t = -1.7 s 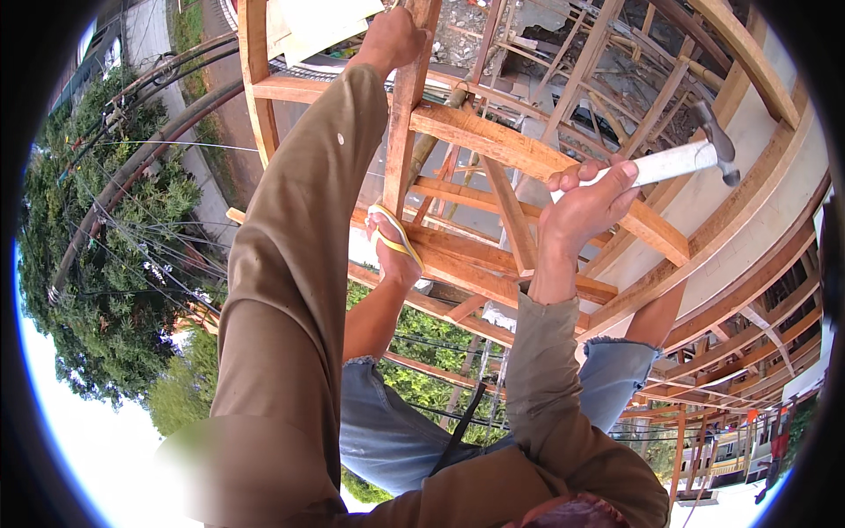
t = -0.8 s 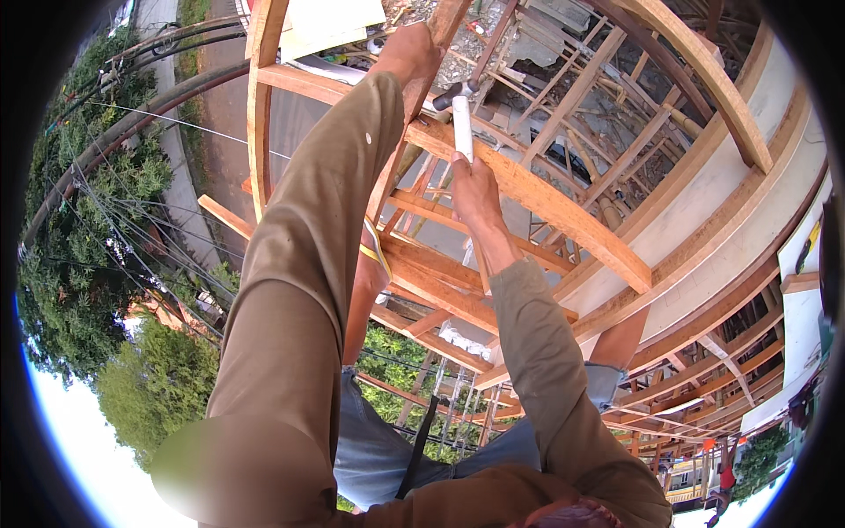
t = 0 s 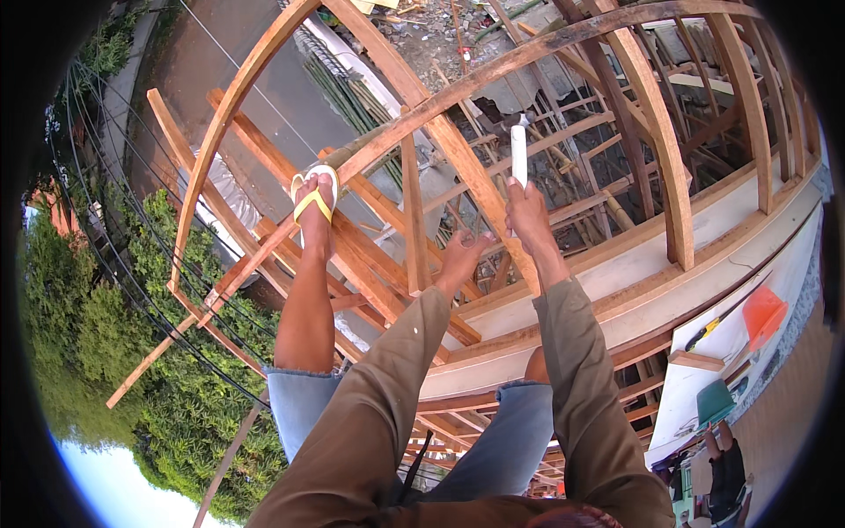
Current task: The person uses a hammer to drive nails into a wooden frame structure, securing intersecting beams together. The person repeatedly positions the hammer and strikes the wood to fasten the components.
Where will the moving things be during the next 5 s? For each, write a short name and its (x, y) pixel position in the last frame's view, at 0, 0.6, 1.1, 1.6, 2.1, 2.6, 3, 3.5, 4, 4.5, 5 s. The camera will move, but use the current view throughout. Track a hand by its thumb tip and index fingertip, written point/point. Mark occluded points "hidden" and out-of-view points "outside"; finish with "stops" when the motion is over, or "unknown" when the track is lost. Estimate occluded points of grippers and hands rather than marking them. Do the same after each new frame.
claw hammer with white handle: (519, 156) (535, 196) (485, 166) (531, 193) (571, 337) (599, 331) (581, 326) (578, 334) (587, 332) (590, 341) (535, 353)
left hand: (487, 233)/(472, 233) (506, 179)/(494, 180) (511, 182)/(496, 183) (500, 178)/(488, 180) (491, 178)/(474, 180) (530, 276)/(547, 259) (520, 275)/(519, 268) (522, 271)/(519, 263) (525, 270)/(524, 262) (529, 295)/(551, 274) (504, 299)/(503, 278)
right hand: (510, 178)/(508, 194) (522, 233)/(524, 244) (493, 203)/(503, 189) (519, 224)/(527, 227) (560, 361)/(557, 364) (583, 354)/(599, 341) (570, 349)/(584, 332) (566, 359)/(580, 342) (571, 361)/(585, 343) (569, 367)/(574, 358) (520, 378)/(517, 374)

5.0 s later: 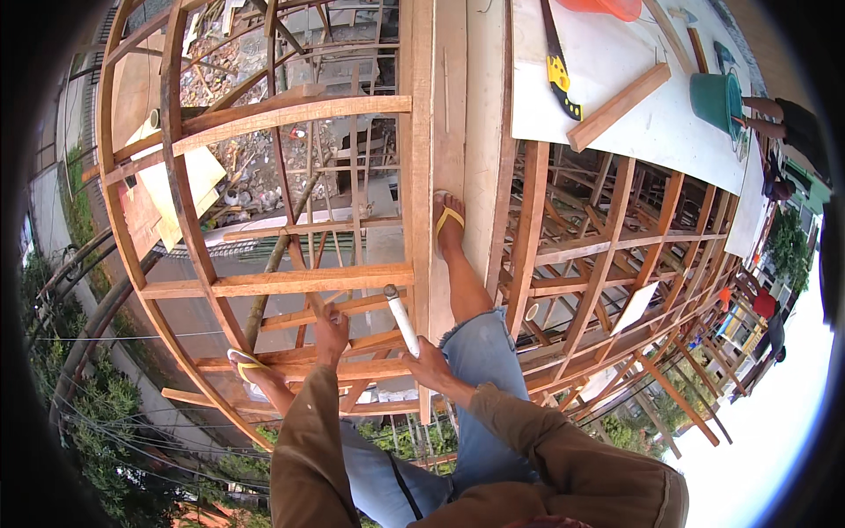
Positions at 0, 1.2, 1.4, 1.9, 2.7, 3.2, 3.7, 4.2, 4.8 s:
claw hammer with white handle: (403, 321) (408, 295) (404, 297) (403, 283) (415, 282) (431, 286) (438, 297) (428, 301) (357, 276)
orange plastic bucket of nails: (605, 7) (618, 7) (636, 66) (620, 83) stops
steel nail: hidden hidden hidden hidden hidden (330, 250) hidden hidden (237, 307)
small bunch of steel nails: hidden hidden hidden (619, 84) (455, 162) (320, 250) hidden hidden (235, 310)
left hand: (345, 313)/(334, 301) (604, 12)/(590, 1) (618, 80)/(604, 68) (617, 86)/(617, 79) (638, 66)/(634, 64) (313, 245)/(318, 252) (293, 266)/(304, 265) (297, 262)/(309, 265) (240, 311)/(241, 305)
right hand: (404, 352)/(412, 346) (404, 323)/(408, 320) (403, 321)/(404, 319) (396, 305)/(401, 305) (410, 312)/(414, 315) (425, 317)/(432, 319) (435, 325)/(441, 325) (431, 331)/(437, 328) (373, 307)/(381, 300)

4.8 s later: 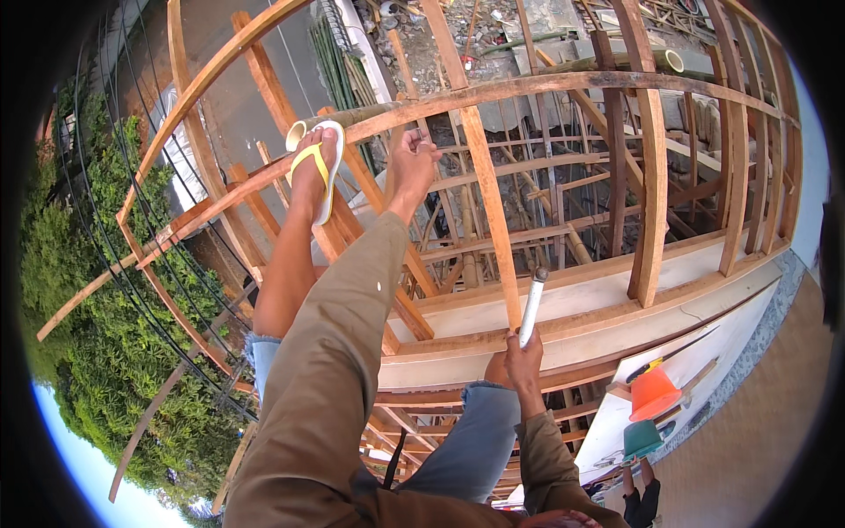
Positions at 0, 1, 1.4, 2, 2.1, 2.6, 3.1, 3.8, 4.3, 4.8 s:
claw hammer with white handle: (532, 308) (500, 90) (476, 66) (413, 41) (409, 40) (408, 42) (406, 17) (417, 39) (410, 28) (400, 10)
steel nail: (426, 135) (407, 65) (409, 64) (399, 59) (397, 58) (395, 58) (402, 59) (416, 60) (407, 61) (400, 64)
left hand: (424, 140)/(429, 140) (449, 80)/(454, 86) (448, 80)/(454, 88) (451, 78)/(457, 87) (452, 79)/(458, 88) (452, 78)/(457, 90) (454, 80)/(459, 90) (456, 87)/(457, 96) (458, 85)/(462, 93) (390, 91)/(389, 82)
right hand: (510, 334)/(514, 335) (487, 127)/(507, 132) (476, 104)/(494, 86) (434, 65)/(428, 33) (429, 59)/(420, 29) (422, 45)/(419, 24) (425, 37)/(427, 18) (436, 46)/(435, 25) (430, 46)/(428, 24) (420, 32)/(422, 9)

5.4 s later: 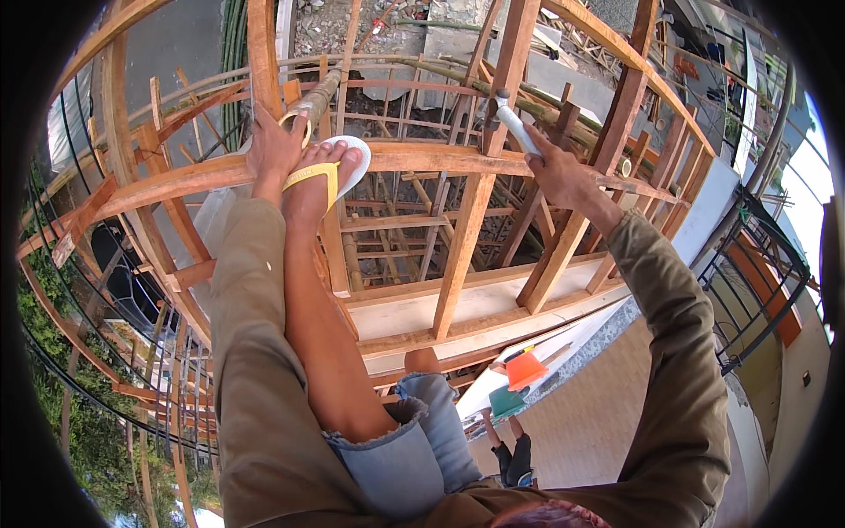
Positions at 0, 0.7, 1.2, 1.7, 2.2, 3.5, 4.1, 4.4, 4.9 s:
claw hammer with white handle: (515, 127) (521, 72) (524, 7) (501, 95) (506, 121) (505, 124) outside (507, 108) (497, 132)
right hand: (526, 145)/(523, 107) (545, 92)/(551, 56) (539, 47)/(539, 15) (532, 143)/(525, 110) (526, 143)/(521, 112) (529, 104)/(530, 75) (551, 51)/(562, 14) (529, 143)/(529, 116) (519, 155)/(512, 115)

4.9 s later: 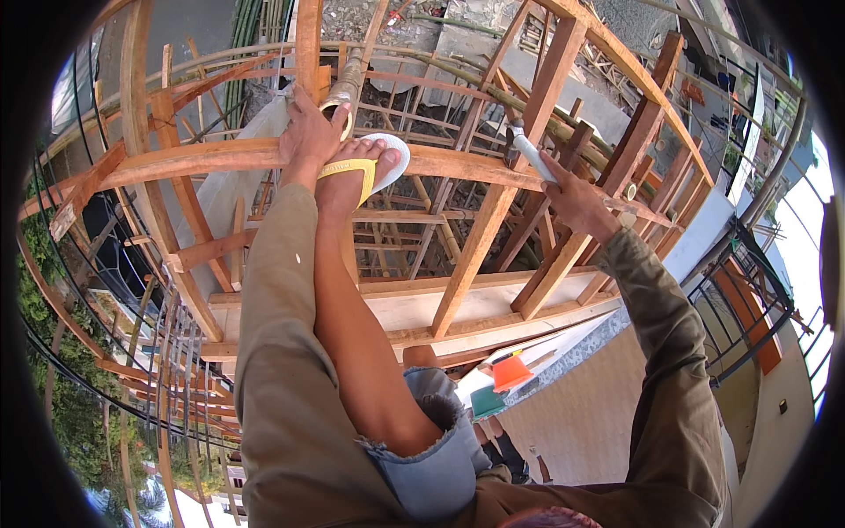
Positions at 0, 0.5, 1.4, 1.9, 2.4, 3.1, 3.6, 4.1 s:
claw hammer with white handle: (529, 150) (533, 146) (538, 139) (545, 116) (528, 162) (618, 77) (526, 173) (526, 277)
left hand: (346, 107)/(290, 87) (345, 107)/(288, 87) (341, 104)/(286, 85) (344, 106)/(290, 86) (345, 104)/(291, 87) (344, 105)/(291, 86) (340, 104)/(288, 86) (409, 246)/(397, 206)
right hand: (547, 175)/(546, 137) (623, 65)/(627, 33) (551, 179)/(553, 147) (571, 137)/(585, 101) (544, 181)/(538, 138) (575, 138)/(591, 100) (533, 214)/(544, 180) (508, 287)/(514, 281)

